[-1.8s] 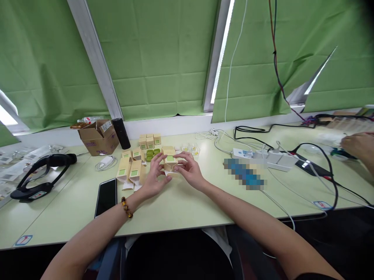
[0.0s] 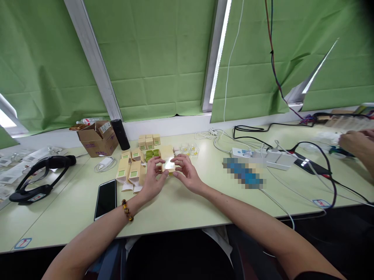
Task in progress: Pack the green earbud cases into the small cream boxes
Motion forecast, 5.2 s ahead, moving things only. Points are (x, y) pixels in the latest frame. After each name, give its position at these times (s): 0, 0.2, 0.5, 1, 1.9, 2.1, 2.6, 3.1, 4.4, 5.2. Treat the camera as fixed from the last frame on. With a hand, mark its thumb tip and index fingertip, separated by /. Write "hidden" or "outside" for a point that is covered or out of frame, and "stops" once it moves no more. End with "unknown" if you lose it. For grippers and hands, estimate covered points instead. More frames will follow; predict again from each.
small cream box: (168, 160) (168, 160) (167, 160) (167, 161) (161, 167) (161, 167) (162, 168) (161, 168) (162, 169) (172, 176)
left hand: (167, 171)/(164, 164) (169, 174)/(164, 163) (168, 172)/(164, 165) (165, 168)/(158, 153) (162, 176)/(156, 156) (165, 174)/(155, 155) (163, 173)/(156, 157) (161, 173)/(151, 154) (156, 164)/(160, 159) (162, 174)/(167, 157)
right hand: (173, 172)/(172, 162) (172, 173)/(172, 162) (173, 172)/(171, 163) (173, 172)/(170, 164) (179, 169)/(177, 157) (178, 168)/(177, 157) (172, 186)/(165, 181) (173, 180)/(174, 183) (179, 166)/(176, 159) (175, 169)/(174, 160)

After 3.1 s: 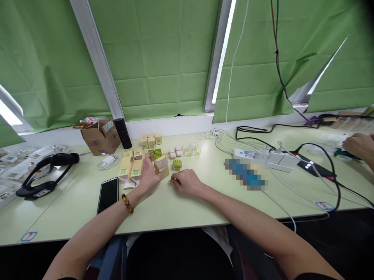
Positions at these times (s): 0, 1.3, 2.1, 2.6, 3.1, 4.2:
small cream box: (162, 167) (163, 168) (173, 175) (173, 176) (172, 176) (170, 176)
green earbud case with clear base: (177, 164) (179, 162) (174, 162) (172, 170) (171, 171) (170, 173)
left hand: (162, 172)/(152, 153) (158, 163)/(162, 159) (164, 173)/(168, 156) (165, 174)/(168, 157) (166, 174)/(168, 158) (162, 171)/(165, 156)
right hand: (174, 180)/(175, 182) (180, 166)/(178, 158) (176, 168)/(175, 160) (175, 175)/(172, 169) (174, 171)/(171, 172) (180, 163)/(180, 163)

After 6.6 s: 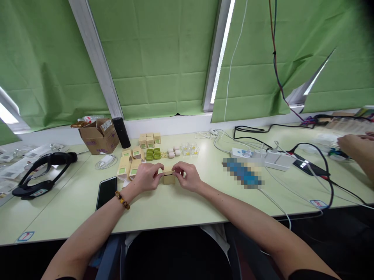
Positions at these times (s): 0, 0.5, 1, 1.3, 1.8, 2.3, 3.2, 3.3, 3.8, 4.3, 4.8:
small cream box: (169, 177) (169, 176) (168, 177) (168, 175) (167, 171) (168, 170) (168, 169) (168, 169) (169, 169) (171, 170) (159, 139)
left hand: (161, 174)/(162, 171) (161, 174)/(161, 174) (162, 177)/(161, 179) (158, 169)/(161, 168) (158, 173)/(160, 174) (160, 177)/(163, 180) (158, 174)/(157, 179) (158, 175)/(157, 180) (164, 174)/(167, 160) (169, 170)/(168, 167) (159, 138)/(160, 135)
right hand: (175, 173)/(174, 173) (176, 174)/(175, 176) (176, 176)/(175, 179) (176, 178)/(175, 172) (177, 170)/(183, 175) (177, 171)/(180, 173) (179, 176)/(175, 165) (176, 178)/(173, 161) (178, 179)/(176, 166) stops

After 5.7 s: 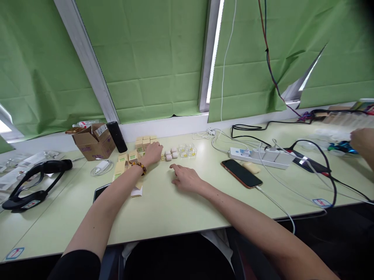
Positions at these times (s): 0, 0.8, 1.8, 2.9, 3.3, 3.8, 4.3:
green earbud case shell: (154, 160) (154, 160) (154, 160) hidden hidden (166, 170) (166, 171)
left hand: (158, 153)/(161, 150) (165, 151)/(161, 150) (152, 187)/(157, 183) (153, 162)/(154, 165) (153, 166)/(156, 169) (161, 180)/(164, 182) (160, 179)/(161, 169)
right hand: (175, 181)/(171, 169) (174, 181)/(171, 169) (174, 180)/(171, 172) (172, 178)/(171, 175) (173, 177)/(170, 169) (169, 176)/(166, 165) (167, 180)/(164, 167)

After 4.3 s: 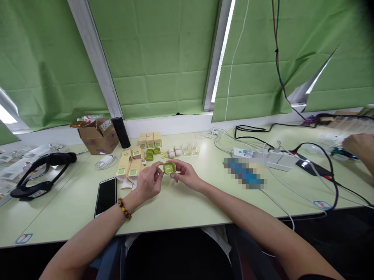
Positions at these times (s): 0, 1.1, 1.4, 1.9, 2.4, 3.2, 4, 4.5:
green earbud case shell: (169, 167) (157, 160) (155, 161) (156, 160) (156, 158) (161, 163) stops
left hand: (163, 175)/(164, 165) (156, 163)/(158, 161) (156, 165)/(157, 163) (153, 159)/(160, 161) (153, 158)/(154, 157) (164, 168)/(160, 157) stops
right hand: (170, 176)/(167, 163) (171, 170)/(167, 172) (169, 174)/(166, 175) (170, 173)/(168, 173) (172, 159)/(171, 160) (167, 156)/(165, 158) (178, 154)/(179, 155) (172, 163)/(171, 160)

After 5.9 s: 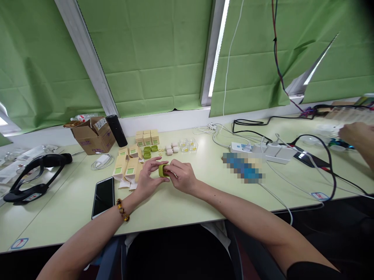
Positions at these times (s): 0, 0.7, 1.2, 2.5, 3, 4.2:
green earbud case shell: (163, 170) (159, 166) (169, 161) (169, 158) (164, 165) (163, 165)
left hand: (169, 179)/(163, 165) (166, 172)/(159, 160) (159, 167)/(158, 164) (159, 168)/(158, 158) (164, 169)/(161, 159) (164, 169)/(162, 160)
right hand: (167, 170)/(164, 172) (167, 171)/(165, 157) (169, 167)/(170, 156) (170, 165)/(171, 153) (170, 170)/(165, 161) (171, 169)/(162, 165)

